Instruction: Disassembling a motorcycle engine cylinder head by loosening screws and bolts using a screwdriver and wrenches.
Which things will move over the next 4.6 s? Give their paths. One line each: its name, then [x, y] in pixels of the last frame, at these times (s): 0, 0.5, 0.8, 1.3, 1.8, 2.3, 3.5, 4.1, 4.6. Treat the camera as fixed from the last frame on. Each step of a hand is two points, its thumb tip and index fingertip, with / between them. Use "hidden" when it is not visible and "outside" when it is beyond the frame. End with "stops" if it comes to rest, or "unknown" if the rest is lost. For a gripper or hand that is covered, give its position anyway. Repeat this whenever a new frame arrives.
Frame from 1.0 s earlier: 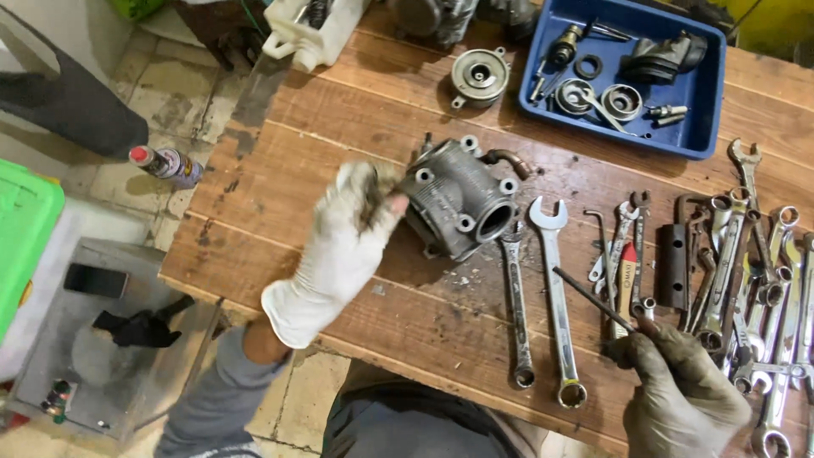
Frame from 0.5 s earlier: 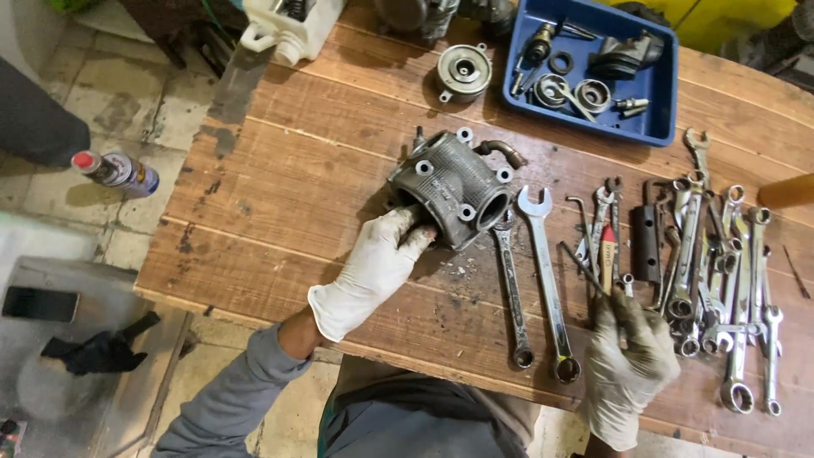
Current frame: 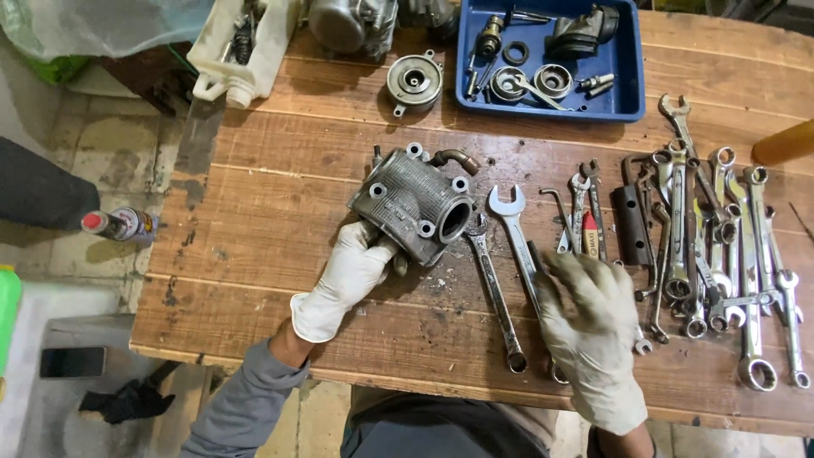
left hand: [403, 237]/[407, 242] [410, 251]/[418, 249] [405, 248]/[414, 246] [407, 247]/[408, 265] [412, 250]/[418, 253] [409, 246]/[415, 250] [400, 242]/[399, 242] stops
right hand: [536, 286]/[552, 251] [453, 246]/[459, 240] [452, 239]/[459, 232] [456, 235]/[469, 233] [454, 237]/[471, 228] [456, 239]/[469, 228] [452, 242]/[454, 232] [462, 240]/[456, 224] [453, 227]/[461, 222]

